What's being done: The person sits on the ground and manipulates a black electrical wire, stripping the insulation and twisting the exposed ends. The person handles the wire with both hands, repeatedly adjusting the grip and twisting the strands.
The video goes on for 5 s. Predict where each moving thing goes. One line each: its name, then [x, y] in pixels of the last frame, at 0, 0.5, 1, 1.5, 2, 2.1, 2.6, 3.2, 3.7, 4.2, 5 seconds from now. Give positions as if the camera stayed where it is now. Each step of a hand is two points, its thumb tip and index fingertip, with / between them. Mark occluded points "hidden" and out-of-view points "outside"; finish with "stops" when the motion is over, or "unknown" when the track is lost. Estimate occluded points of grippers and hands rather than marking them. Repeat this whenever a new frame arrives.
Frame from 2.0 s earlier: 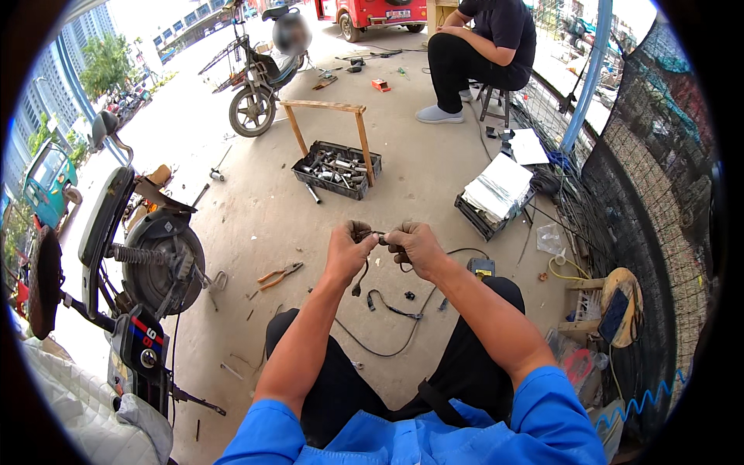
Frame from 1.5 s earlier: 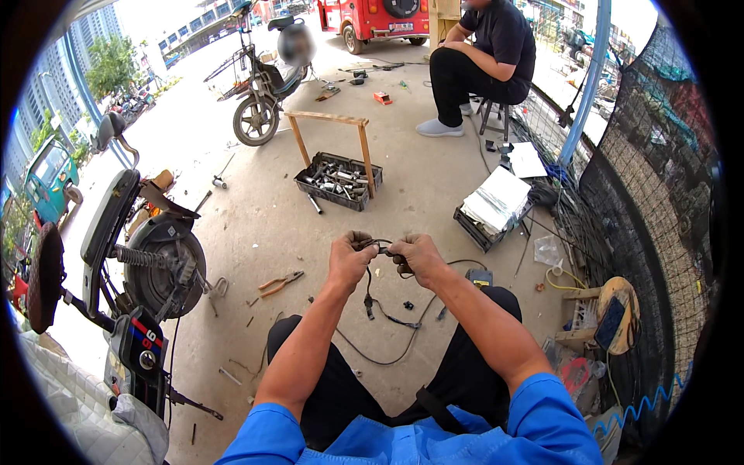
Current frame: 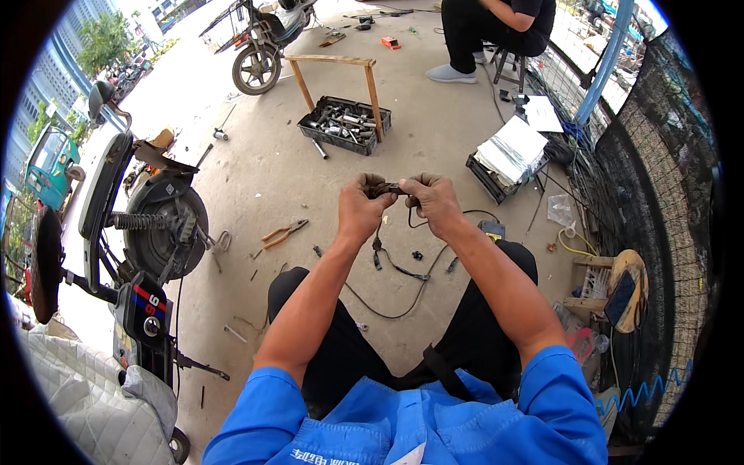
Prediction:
left hand: [393, 195]/[382, 182] [386, 187]/[380, 181] [385, 190]/[375, 180] [385, 192]/[377, 183] [380, 185]/[376, 182] [379, 184]/[377, 182] [380, 186]/[376, 178] [387, 195]/[377, 177] stops
right hand: [402, 181]/[403, 189] [391, 187]/[389, 190] [390, 189]/[392, 194] [390, 193]/[397, 202] [400, 188]/[394, 191] [401, 187]/[394, 189] [395, 191]/[397, 188] [397, 186]/[402, 184] [397, 186]/[404, 184] [395, 184]/[400, 184] [393, 185]/[392, 195]

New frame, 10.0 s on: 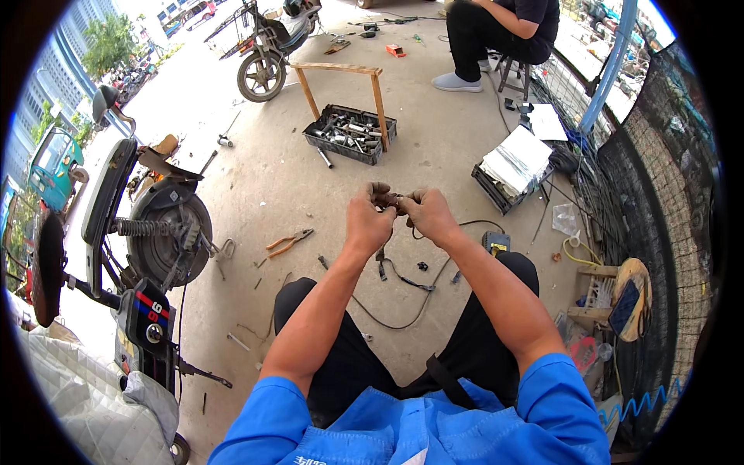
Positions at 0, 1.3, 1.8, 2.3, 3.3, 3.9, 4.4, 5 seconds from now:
black electrical cable with plug: [393, 200] [403, 185] [409, 192] [412, 193] [407, 194] [398, 192] [394, 189] [390, 188]
roll of black electrical tape: hidden hidden hidden hidden hidden hidden [460, 164] [436, 190]
left hand: [391, 209]/[385, 189] [404, 203]/[400, 198] [409, 208]/[406, 205] [406, 208]/[403, 205] [396, 203]/[393, 204] [391, 200]/[390, 203] [386, 194]/[386, 196] [384, 192]/[369, 180]
right hand: [400, 202]/[400, 210] [418, 179]/[410, 191] [416, 197]/[415, 203] [427, 193]/[430, 211] [499, 242]/[506, 242] [491, 248]/[496, 250] [461, 164]/[457, 166] [436, 185]/[431, 194]

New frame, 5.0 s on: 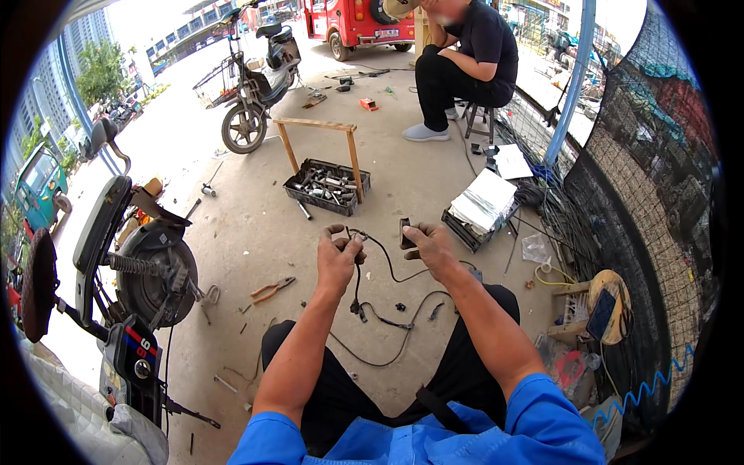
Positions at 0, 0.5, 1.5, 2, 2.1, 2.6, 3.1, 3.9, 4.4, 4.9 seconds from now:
black electrical cable with plug: [364, 235] [369, 238] [371, 233] [369, 230] [369, 230] [356, 227] [368, 230] [349, 223] [352, 221] [334, 217]
roll of black electrical tape: [406, 234] [400, 236] [396, 252] [385, 251] [386, 251] [385, 256] [393, 257] [399, 260] [401, 254] [410, 249]
left hand: [359, 238]/[345, 228] [358, 239]/[359, 226] [383, 253]/[382, 243] [376, 247]/[375, 248] [375, 247]/[373, 247] [358, 238]/[357, 243] [370, 246]/[368, 249] [344, 231]/[346, 237] [348, 231]/[350, 235] [329, 225]/[333, 231]
right hand: [405, 229]/[402, 238] [399, 238]/[398, 238] [390, 259]/[391, 252] [379, 254]/[382, 254] [380, 254]/[382, 255] [382, 259]/[386, 257] [388, 257]/[398, 261] [400, 261]/[408, 267] [394, 253]/[400, 262] [410, 254]/[419, 261]

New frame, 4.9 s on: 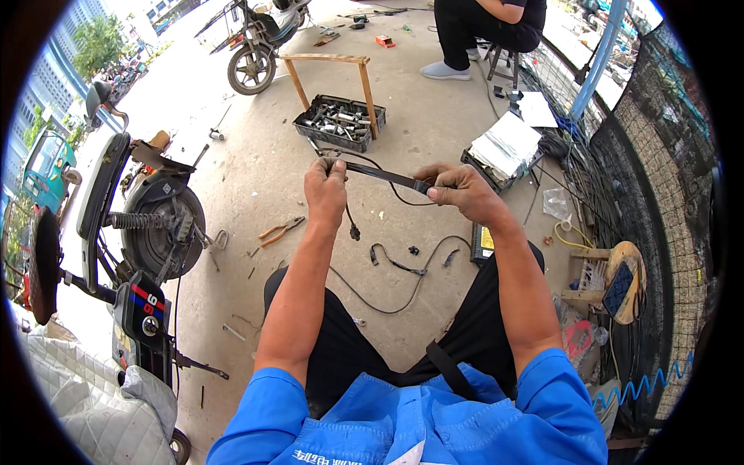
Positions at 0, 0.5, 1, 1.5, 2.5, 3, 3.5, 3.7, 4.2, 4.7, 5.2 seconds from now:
black electrical cable with plug: [344, 152] [351, 154] [348, 153] [357, 157] [351, 156] [355, 158] [370, 168] [370, 167] [382, 165] [412, 197] [413, 203]
roll of black electrical tape: [427, 188] [419, 195] [430, 187] [432, 196] [429, 190] [433, 187] [443, 179] [444, 177] [429, 202] [423, 213] [425, 210]
left hand: [339, 160]/[344, 167] [350, 164]/[352, 170] [344, 162]/[348, 169] [354, 165]/[358, 172] [348, 166]/[351, 171] [352, 166]/[354, 170] [359, 170]/[365, 171] [355, 169]/[364, 169] [375, 174]/[383, 172] [414, 203]/[419, 211] [411, 199]/[416, 201]
right hand: [427, 195]/[437, 202] [415, 196]/[438, 211] [431, 191]/[439, 201] [435, 199]/[437, 199] [426, 190]/[425, 195] [431, 185]/[429, 190] [440, 173]/[436, 182] [443, 171]/[437, 179] [433, 200]/[433, 207] [425, 215]/[420, 224] [426, 215]/[423, 223]

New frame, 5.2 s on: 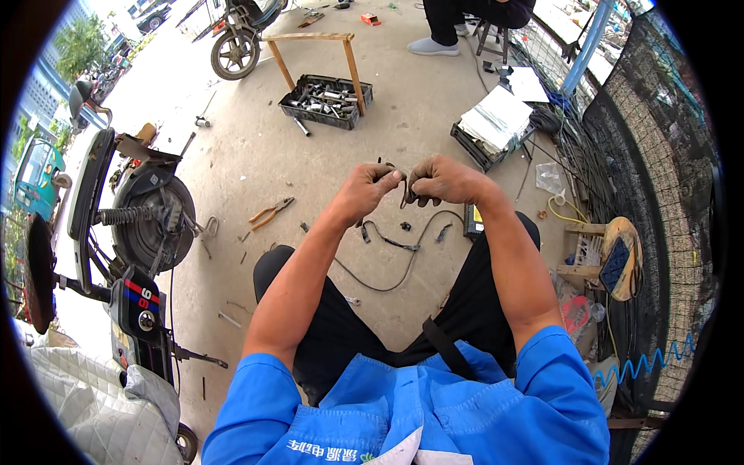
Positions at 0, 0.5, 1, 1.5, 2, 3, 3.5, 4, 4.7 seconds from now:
black electrical cable with plug: [402, 177] [407, 186] [406, 188] [407, 194] [406, 189] [380, 162] [378, 160] [373, 159] [381, 159]
roll of black electrical tape: [415, 184] [418, 184] [415, 186] hidden hidden [468, 132] [486, 129] hidden hidden
left hand: [401, 173]/[405, 176] [405, 183]/[409, 181] [404, 186]/[411, 181] [408, 192]/[407, 186] [404, 190]/[402, 186] [376, 157]/[376, 161] [370, 153]/[371, 158] [364, 147]/[365, 159] [374, 144]/[374, 157]
right hand: [416, 188]/[413, 197] [417, 184]/[417, 192] [417, 187]/[414, 195] [415, 187]/[415, 194] [412, 184]/[413, 192] [470, 114]/[460, 124] [487, 111]/[481, 112] [476, 213]/[482, 208] [473, 171]/[479, 165]

